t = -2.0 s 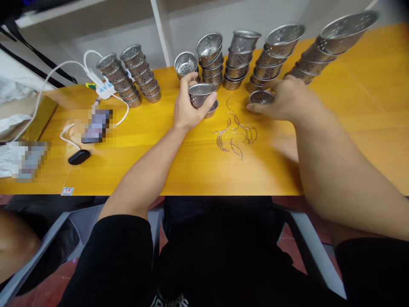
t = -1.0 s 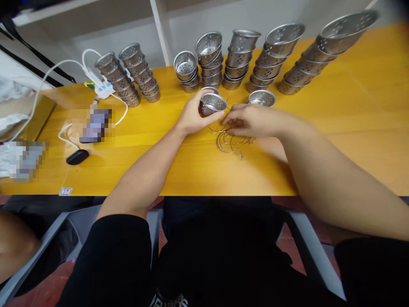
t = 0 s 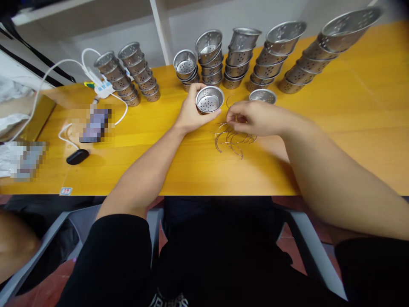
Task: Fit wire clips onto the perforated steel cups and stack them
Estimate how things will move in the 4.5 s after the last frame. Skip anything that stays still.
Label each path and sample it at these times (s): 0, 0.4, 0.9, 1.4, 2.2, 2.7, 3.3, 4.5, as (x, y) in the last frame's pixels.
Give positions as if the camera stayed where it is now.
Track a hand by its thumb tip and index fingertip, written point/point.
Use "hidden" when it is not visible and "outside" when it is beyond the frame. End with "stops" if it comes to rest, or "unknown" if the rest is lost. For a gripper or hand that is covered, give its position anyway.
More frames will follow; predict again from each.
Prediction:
perforated steel cup: (210, 101) (209, 100) (205, 99) (206, 97) (216, 106) stops
curved wire clip: (222, 125) (220, 125) (220, 120) (231, 97) (228, 100) (228, 100) (223, 102) (220, 104)
left hand: (220, 110)/(207, 89) (217, 110)/(208, 87) (218, 109)/(206, 89) (215, 106)/(206, 87) (225, 119)/(218, 93) (227, 120)/(218, 94) (226, 116)/(219, 97) (225, 116)/(218, 91)
right hand: (229, 128)/(231, 126) (229, 128)/(229, 124) (229, 122)/(224, 121) (228, 106)/(237, 101) (220, 106)/(224, 103) (224, 106)/(221, 99) (216, 99)/(219, 101) (216, 101)/(223, 95)

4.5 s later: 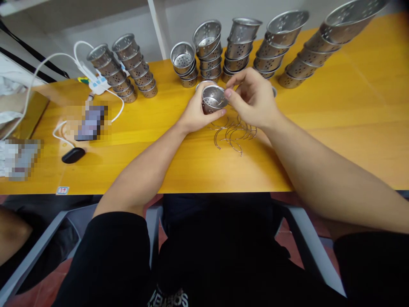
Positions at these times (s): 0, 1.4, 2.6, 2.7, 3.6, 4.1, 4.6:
perforated steel cup: (213, 99) (213, 99) (183, 93) (183, 93) (180, 96) stops
perforated steel cup: (207, 86) (207, 86) (207, 86) (207, 86) (209, 85) (217, 92) (213, 92)
curved wire clip: hidden hidden hidden hidden (219, 129) (220, 130) (220, 119)
left hand: (224, 112)/(216, 86) (220, 113)/(215, 85) (190, 103)/(181, 83) (191, 103)/(182, 82) (215, 103)/(210, 101) (222, 107)/(220, 92) (224, 105)/(211, 71)
right hand: (214, 96)/(222, 90) (212, 117)/(203, 102) (217, 102)/(212, 97) (217, 102)/(213, 98) (223, 129)/(224, 130) (228, 130)/(226, 131) (222, 127)/(228, 120)

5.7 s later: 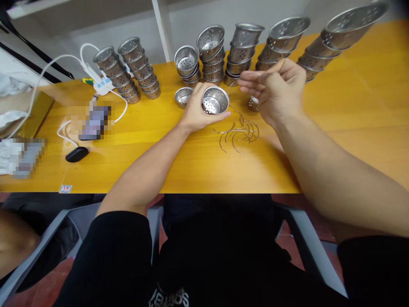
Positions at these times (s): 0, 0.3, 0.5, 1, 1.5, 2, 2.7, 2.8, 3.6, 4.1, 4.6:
perforated steel cup: (215, 101) (214, 102) (217, 105) (220, 111) (218, 104) (218, 102) (216, 99) (216, 100) (219, 103) (221, 105) (223, 107)
curved wire clip: (247, 81) (247, 81) (239, 86) (232, 89) (238, 85) (237, 80) (236, 81) (236, 83) (231, 95) (231, 96) (227, 102)
left hand: (224, 114)/(217, 92) (223, 113)/(216, 87) (224, 119)/(221, 91) (228, 128)/(228, 99) (229, 120)/(221, 92) (224, 116)/(220, 84) (222, 108)/(217, 83) (225, 110)/(218, 88) (227, 117)/(221, 93) (225, 119)/(223, 92) (231, 122)/(226, 98)
right hand: (246, 73)/(267, 78) (253, 75)/(256, 76) (243, 82)/(247, 83) (233, 91)/(234, 91) (227, 99)/(235, 92) (230, 89)/(235, 89) (233, 86)/(235, 87) (232, 85)/(236, 88) (219, 98)/(227, 99) (220, 97)/(225, 95) (219, 93)/(222, 99)

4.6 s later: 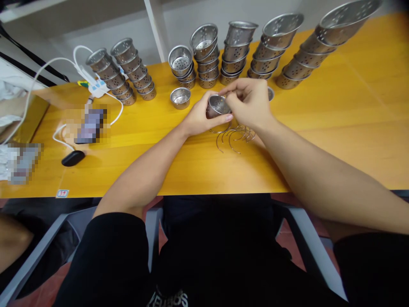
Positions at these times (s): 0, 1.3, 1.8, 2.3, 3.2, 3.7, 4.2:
perforated steel cup: (218, 107) (214, 105) (213, 101) (212, 100) (200, 81) (178, 86) (180, 88)
left hand: (227, 122)/(222, 98) (224, 122)/(219, 97) (222, 117)/(214, 88) (220, 115)/(215, 84) (212, 92)/(192, 67) (187, 91)/(171, 80) (188, 92)/(172, 81)
right hand: (213, 93)/(217, 99) (215, 107)/(219, 104) (217, 100)/(221, 99) (212, 118)/(208, 108) (219, 100)/(219, 81) (218, 96)/(215, 84) (219, 95)/(213, 89)

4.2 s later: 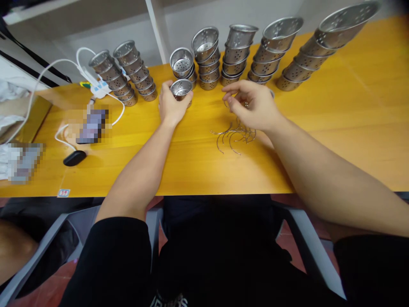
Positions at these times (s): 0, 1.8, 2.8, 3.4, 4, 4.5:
left hand: (189, 93)/(174, 82) (221, 114)/(225, 89) (221, 106)/(213, 89) (220, 111)/(213, 90) stops

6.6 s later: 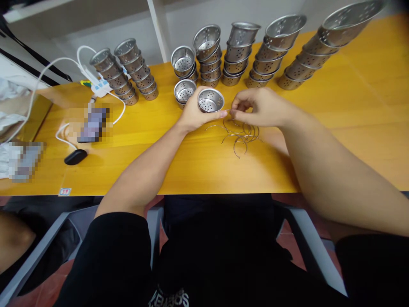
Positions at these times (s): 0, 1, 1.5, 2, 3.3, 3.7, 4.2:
curved wire clip: (226, 116) (230, 95) (228, 91) (226, 98) hidden (217, 106) (215, 107)
left hand: (223, 118)/(213, 92) (219, 111)/(209, 89) (222, 115)/(212, 90) (228, 123)/(217, 95) (223, 113)/(216, 97) (224, 122)/(218, 98) (223, 119)/(219, 99)
right hand: (228, 116)/(230, 116) (228, 98)/(230, 96) (221, 94)/(232, 97) (215, 96)/(223, 100) unknown

